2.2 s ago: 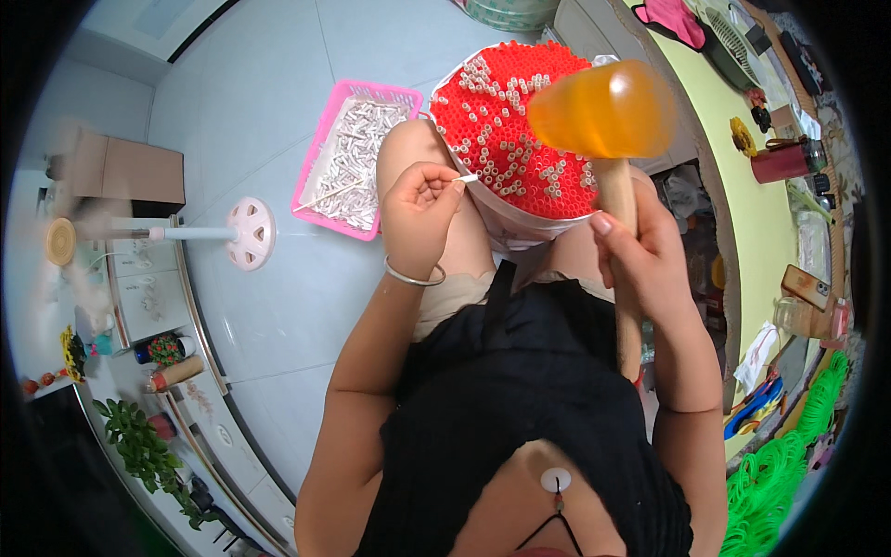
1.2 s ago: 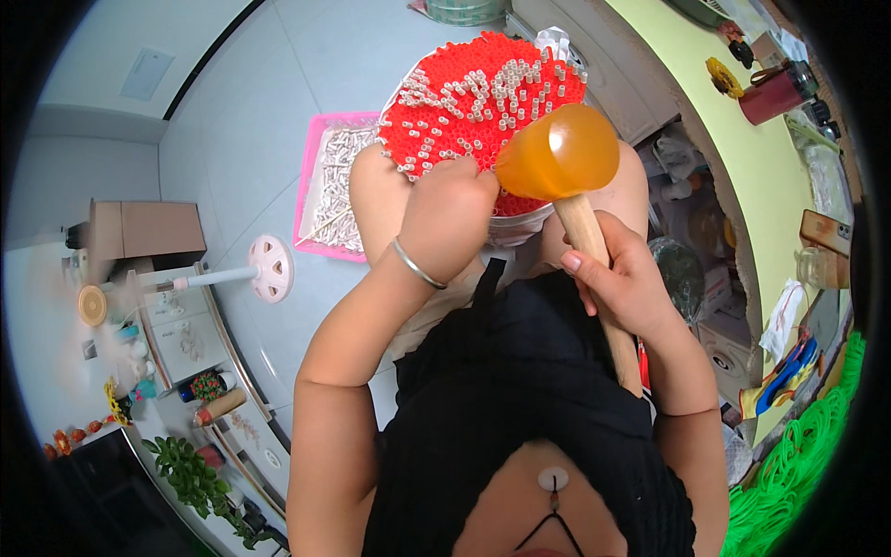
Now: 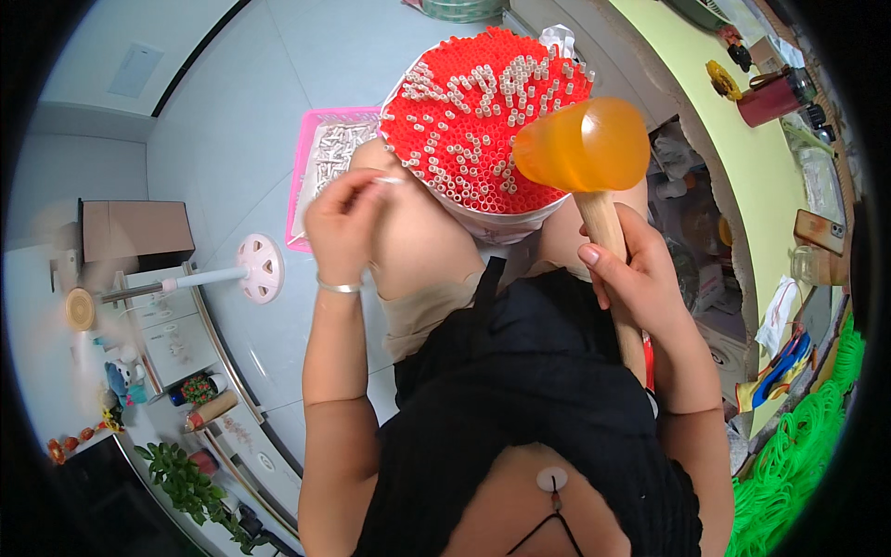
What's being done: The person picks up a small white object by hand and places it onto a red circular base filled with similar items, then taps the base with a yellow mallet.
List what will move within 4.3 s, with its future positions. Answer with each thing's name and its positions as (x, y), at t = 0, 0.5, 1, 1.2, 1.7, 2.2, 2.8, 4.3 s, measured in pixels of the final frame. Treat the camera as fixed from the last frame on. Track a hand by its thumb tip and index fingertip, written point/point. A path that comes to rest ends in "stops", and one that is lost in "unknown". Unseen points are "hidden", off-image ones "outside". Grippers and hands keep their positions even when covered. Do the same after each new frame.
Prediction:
yellow mallet with wooden handle: (590, 188) (581, 190) (565, 208) (572, 202) (571, 207) (580, 201) stops
small white tube: (390, 181) (477, 193) (478, 193) (478, 189) hidden hidden hidden hidden
left hand: (378, 189)/(378, 184) (471, 199)/(473, 191) (473, 201)/(472, 194) (471, 194)/(470, 186) (457, 198)/(456, 189) (463, 194)/(467, 184) (464, 195)/(466, 187) (466, 198)/(473, 190)
right hand: (579, 250)/(579, 229) (571, 249)/(571, 231) (558, 267)/(560, 247) (561, 266)/(564, 248) (563, 267)/(562, 250) (572, 260)/(572, 248) stops

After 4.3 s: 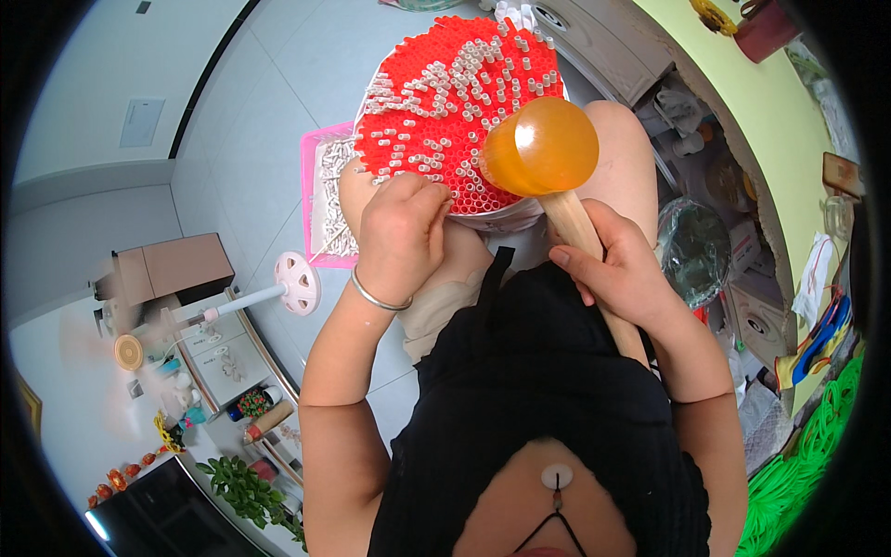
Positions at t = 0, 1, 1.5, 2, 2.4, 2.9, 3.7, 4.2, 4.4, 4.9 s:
yellow mallet with wooden handle: (555, 189) (494, 224) (510, 175) (595, 169) (585, 174) (587, 184) (555, 190) (581, 180) (593, 179) (606, 172)
small white tube: hidden hidden hidden hidden (418, 200) (478, 190) hidden hidden hidden hidden
left hand: (443, 204)/(447, 195) (348, 204)/(346, 197) (379, 229)/(379, 224) (371, 220)/(371, 222) (409, 203)/(407, 187) (474, 193)/(473, 187) (359, 227)/(360, 229) (369, 235)/(371, 235) (336, 216)/(337, 215) (487, 173)/(485, 165)
right hand: (550, 254)/(555, 237) (513, 268)/(525, 234) (512, 246)/(531, 232) (587, 239)/(592, 229) (577, 242)/(580, 224) (580, 251)/(582, 237) (538, 261)/(552, 225) (569, 250)/(577, 236) (580, 245)/(587, 233) (593, 237)/(595, 219)

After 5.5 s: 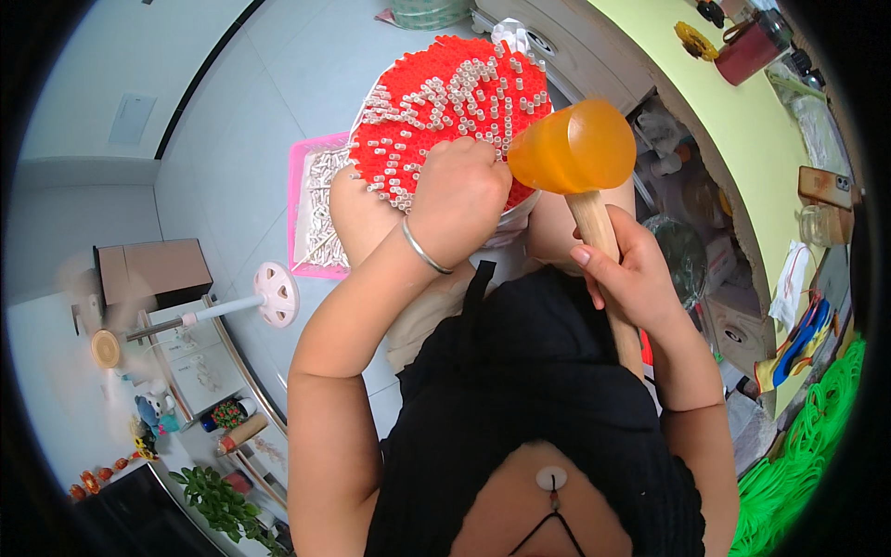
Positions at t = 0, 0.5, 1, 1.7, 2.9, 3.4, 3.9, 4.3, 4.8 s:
yellow mallet with wooden handle: (582, 188) (535, 197) (566, 176) (590, 167) (593, 179) (552, 198) (583, 187) (601, 172) (603, 177)
small white tube: hidden hidden hidden hidden hidden hidden hidden (305, 191) (480, 173)
left hand: (497, 185)/(493, 180) (327, 190)/(324, 190) (358, 230)/(357, 232) (471, 169)/(470, 142) (391, 154)/(375, 126) (342, 220)/(343, 220) (356, 209)/(352, 208) (302, 194)/(306, 190) (480, 175)/(476, 166)
right hand: (571, 249)/(574, 233) (545, 250)/(565, 242) (563, 238)/(573, 237) (581, 225)/(585, 221) (556, 247)/(568, 214) (550, 230)/(564, 217) (572, 241)/(581, 237) (585, 229)/(593, 229) (591, 238)/(595, 230)

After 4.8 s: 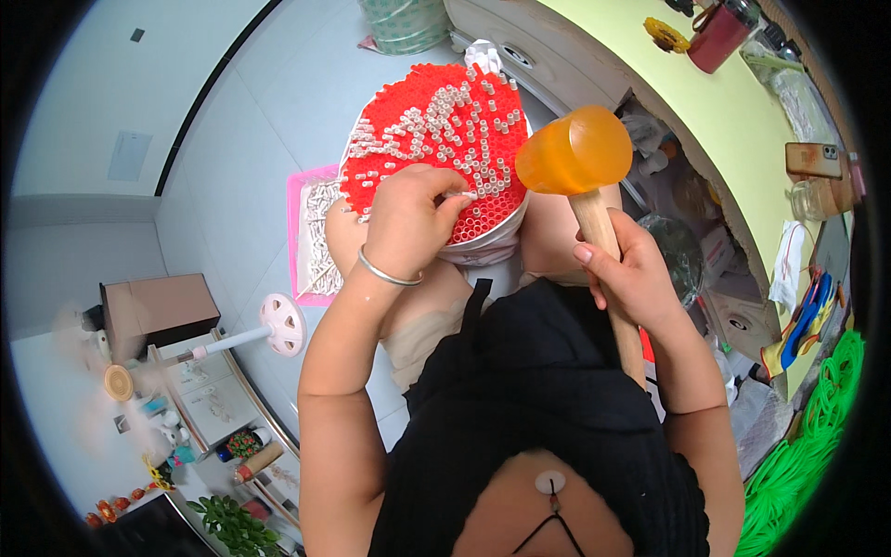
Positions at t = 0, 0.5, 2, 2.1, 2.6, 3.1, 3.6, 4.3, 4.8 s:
yellow mallet with wooden handle: (582, 188) (581, 191) (616, 170) (619, 170) (590, 178) (590, 179) (577, 185) (592, 179) (580, 182)
small white tube: (464, 196) (466, 196) (495, 188) (493, 182) (492, 184) (495, 182) hidden hidden (493, 174)
left hand: (464, 198)/(459, 190) (458, 199)/(456, 194) (484, 196)/(486, 187) (483, 197)/(486, 189) (482, 194)/(484, 191) (482, 196)/(485, 193) (497, 189)/(494, 189) (484, 197)/(485, 196) (473, 192)/(483, 190)
right hand: (574, 249)/(579, 241) (573, 250)/(578, 243) (601, 229)/(603, 224) (603, 229)/(604, 223) (581, 237)/(581, 227) (580, 236)/(581, 228) (572, 245)/(574, 237) (584, 237)/(586, 232) (575, 242)/(575, 234)

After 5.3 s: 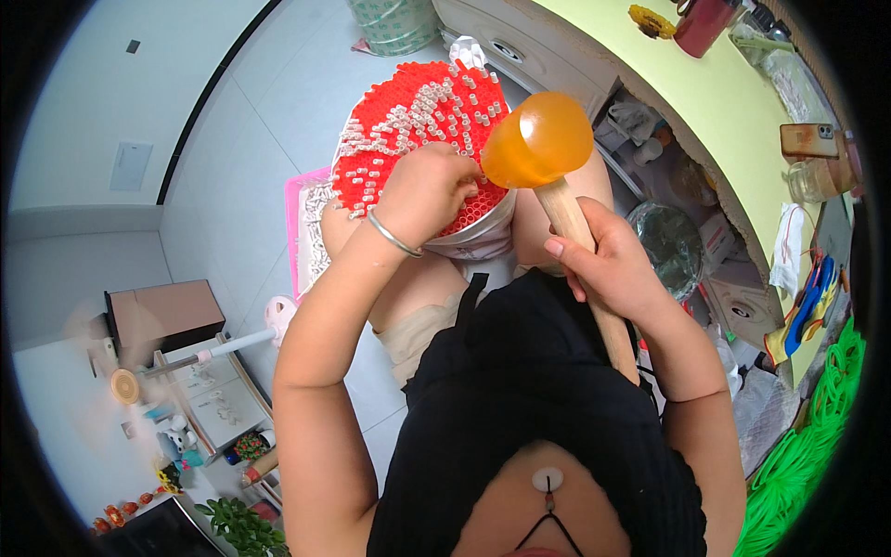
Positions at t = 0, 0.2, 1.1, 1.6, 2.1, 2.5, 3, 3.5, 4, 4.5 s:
yellow mallet with wooden handle: (547, 178) (532, 178) (598, 158) (547, 204) (567, 165) (567, 174) (560, 180) (559, 181) (553, 185) (533, 194)
small white tube: hidden (428, 173) (456, 184) (463, 191) (468, 194) (473, 193) (466, 197) (468, 196) hidden hidden
left hand: (465, 185)/(471, 167) (441, 179)/(436, 165) (451, 191)/(447, 184) (454, 198)/(455, 196) (458, 198)/(461, 191) (465, 194)/(467, 188) (455, 192)/(455, 189) (456, 188)/(454, 190) (466, 190)/(462, 191) (426, 193)/(421, 179)
right hand: (546, 242)/(549, 234) (535, 249)/(542, 234) (581, 221)/(588, 216) (534, 255)/(553, 237) (561, 225)/(568, 222) (562, 231)/(568, 231) (558, 237)/(560, 235) (556, 238)/(558, 235) (553, 242)/(557, 241) (536, 258)/(546, 243)

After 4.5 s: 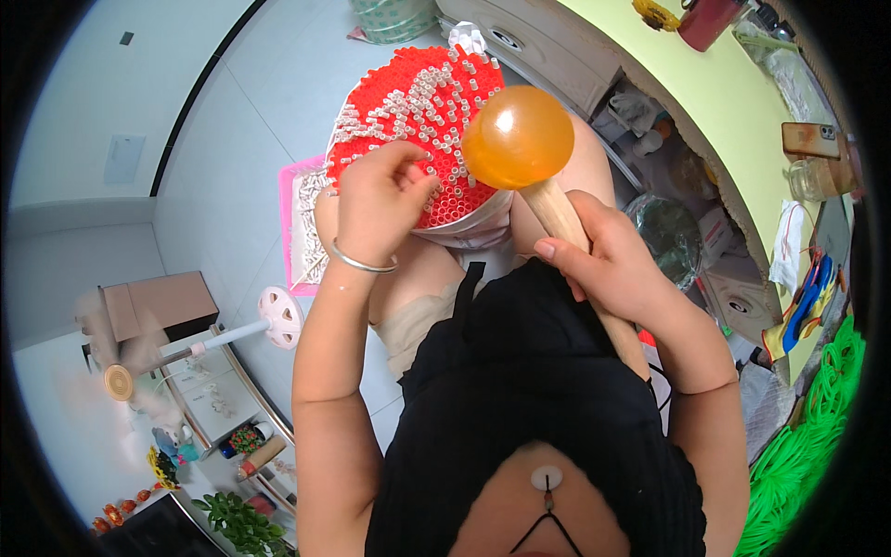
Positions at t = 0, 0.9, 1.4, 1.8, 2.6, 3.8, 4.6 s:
yellow mallet with wooden handle: (536, 181) (578, 175) (605, 162) (615, 169) (582, 178) (581, 183) (575, 160)
small white tube: hidden (471, 186) (494, 191) (458, 158) (478, 168) hidden hidden
left hand: (423, 179)/(418, 165) (328, 233)/(327, 235) (488, 197)/(485, 187) (453, 173)/(458, 153) (465, 181)/(470, 171) (356, 248)/(351, 253) (452, 184)/(450, 177)
right hand: (539, 247)/(549, 232) (564, 239)/(575, 230) (594, 217)/(597, 217) (605, 220)/(603, 217) (576, 237)/(579, 232) (560, 241)/(570, 225) (570, 218)/(576, 217)

